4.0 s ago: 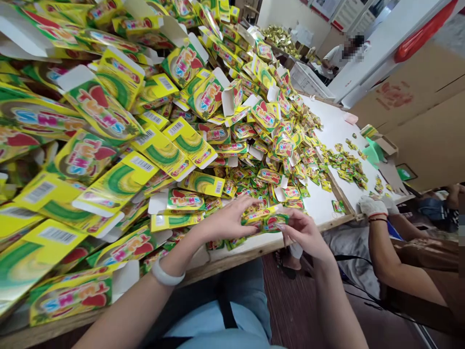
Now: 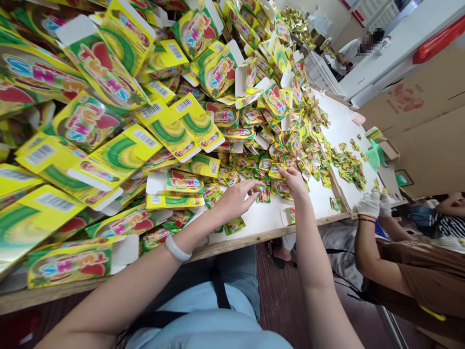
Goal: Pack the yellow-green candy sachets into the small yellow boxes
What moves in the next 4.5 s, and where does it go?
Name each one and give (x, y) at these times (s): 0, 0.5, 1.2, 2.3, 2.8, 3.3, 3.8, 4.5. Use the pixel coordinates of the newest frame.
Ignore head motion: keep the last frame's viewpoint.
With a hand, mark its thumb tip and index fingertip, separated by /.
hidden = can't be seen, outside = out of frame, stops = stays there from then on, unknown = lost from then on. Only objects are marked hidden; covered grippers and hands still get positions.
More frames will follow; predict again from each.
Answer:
small yellow candy box: hidden (264, 213) (261, 212) (312, 199) hidden hidden hidden hidden
bunch of yellow-green candy sachets: (278, 172) (279, 228) (283, 207) hidden hidden hidden hidden hidden
bunch of yellow-green candy sachets: hidden hidden hidden hidden (258, 184) (258, 191) (293, 181) (306, 192)
left hand: (258, 194)/(265, 188) (269, 241)/(271, 238) (272, 244)/(263, 229) (261, 201)/(263, 191) (241, 179)/(239, 176) (262, 187)/(255, 190) (265, 209)/(263, 183) (274, 228)/(270, 215)
right hand: (277, 167)/(287, 176) (284, 232)/(278, 231) (280, 207)/(272, 207) (323, 203)/(322, 202) (259, 188)/(255, 186) (265, 186)/(261, 189) (287, 183)/(285, 180) (292, 197)/(293, 192)

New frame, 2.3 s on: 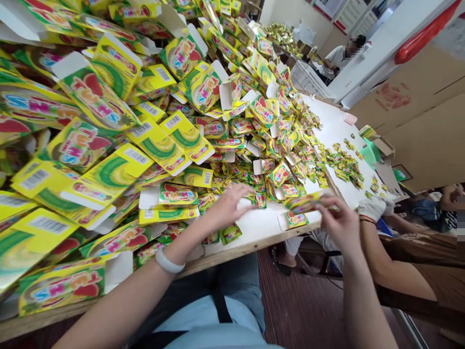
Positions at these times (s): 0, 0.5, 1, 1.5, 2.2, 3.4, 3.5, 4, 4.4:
small yellow candy box: hidden hidden hidden hidden (250, 209) (254, 230) (264, 224) hidden hidden
bunch of yellow-green candy sachets: hidden (252, 191) (251, 198) (285, 185) (294, 196) hidden hidden hidden hidden
left hand: (255, 208)/(256, 198) (235, 187)/(233, 185) (253, 194)/(248, 197) (259, 216)/(257, 190) (267, 235)/(263, 222) (266, 258)/(272, 232) unknown
right hand: (316, 205)/(315, 204) (254, 194)/(250, 193) (258, 193)/(254, 196) (280, 188)/(278, 185) (281, 202)/(282, 197) (264, 241)/(255, 241) (277, 228)/(273, 233) (278, 205)/(275, 195) (257, 210)/(255, 212)

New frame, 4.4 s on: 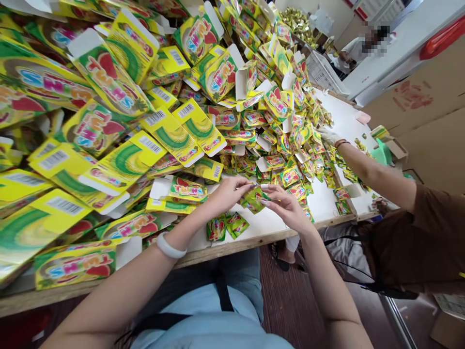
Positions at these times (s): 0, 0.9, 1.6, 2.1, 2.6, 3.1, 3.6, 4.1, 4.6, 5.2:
small yellow candy box: hidden hidden (245, 191) (260, 208) (263, 212) (325, 192) (333, 194) stops
bunch of yellow-green candy sachets: (254, 199) hidden (260, 213) (279, 199) (272, 202) hidden hidden hidden hidden hidden
bunch of yellow-green candy sachets: hidden hidden hidden hidden hidden hidden (237, 226) (255, 214) (251, 207) (261, 197)
left hand: (255, 184)/(252, 193) (265, 205)/(265, 189) (267, 193)/(271, 187) (279, 232)/(270, 223) (278, 234)/(270, 226) (252, 209)/(254, 193) (236, 202)/(236, 199) (234, 185)/(238, 184) (237, 191)/(237, 187) (259, 192)/(255, 191)

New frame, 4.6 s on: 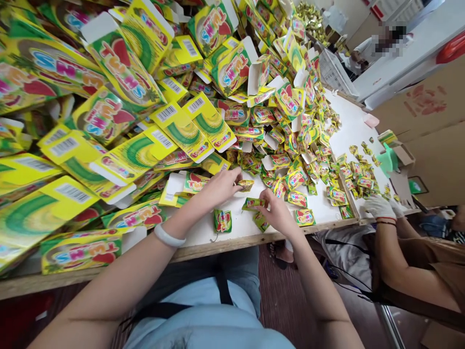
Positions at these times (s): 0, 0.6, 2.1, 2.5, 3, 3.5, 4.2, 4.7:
small yellow candy box: hidden hidden hidden (281, 223) (236, 247) (232, 236) hidden hidden
bunch of yellow-green candy sachets: (254, 205) (266, 194) (327, 210) (307, 212) (262, 243) hidden hidden hidden
left hand: (241, 188)/(241, 184) (265, 190)/(260, 188) unknown
right hand: (254, 204)/(260, 202) (269, 197)/(276, 192) (327, 216)/(317, 213) (312, 219)/(304, 215) (260, 250)/(257, 255) (245, 246)/(239, 252) (347, 170)/(353, 171) (250, 167)/(250, 160)

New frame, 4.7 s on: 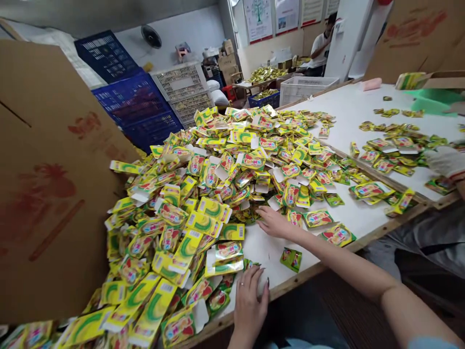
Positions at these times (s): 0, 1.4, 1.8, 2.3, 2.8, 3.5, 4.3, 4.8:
bunch of yellow-green candy sachets: hidden hidden hidden hidden hidden (289, 264) (290, 299) (283, 292)
left hand: (262, 284)/(263, 270) (212, 219)/(201, 206) (218, 230)/(217, 213) (253, 277)/(255, 262) (281, 265)/(280, 249) (277, 258)/(282, 253) (292, 312)/(283, 284) (250, 287)/(238, 284)

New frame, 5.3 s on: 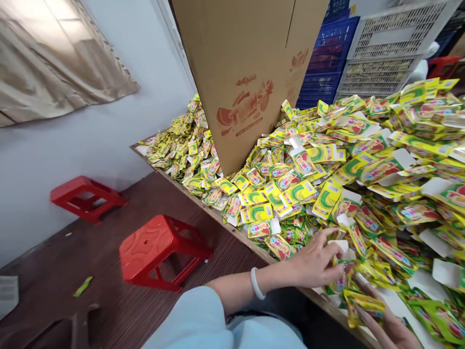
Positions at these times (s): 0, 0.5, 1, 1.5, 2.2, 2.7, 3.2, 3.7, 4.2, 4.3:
small yellow candy box: (336, 267) (329, 248) (340, 264) (339, 282) (354, 319) outside hidden hidden hidden hidden
bunch of yellow-green candy sachets: (363, 304) (341, 274) (415, 275) (368, 286) hidden hidden hidden hidden hidden hidden
bunch of yellow-green candy sachets: hidden hidden hidden hidden hidden (413, 319) (403, 309) (379, 269) (412, 291) (402, 284)
left hand: (348, 272)/(345, 260) (336, 259)/(325, 220) (363, 291)/(354, 272) (356, 315)/(365, 269) outside/(376, 302) (360, 284)/(366, 279) (365, 259)/(372, 256) (373, 273)/(366, 264) (349, 242)/(348, 239) (358, 253)/(354, 250)
right hand: (359, 314)/(353, 292) (334, 277)/(330, 274) (399, 276)/(396, 271) (364, 295)/(361, 298) (392, 347)/(370, 338) outside (413, 308)/(420, 316) (376, 276)/(395, 278) (413, 305)/(406, 296) (405, 304)/(397, 294)

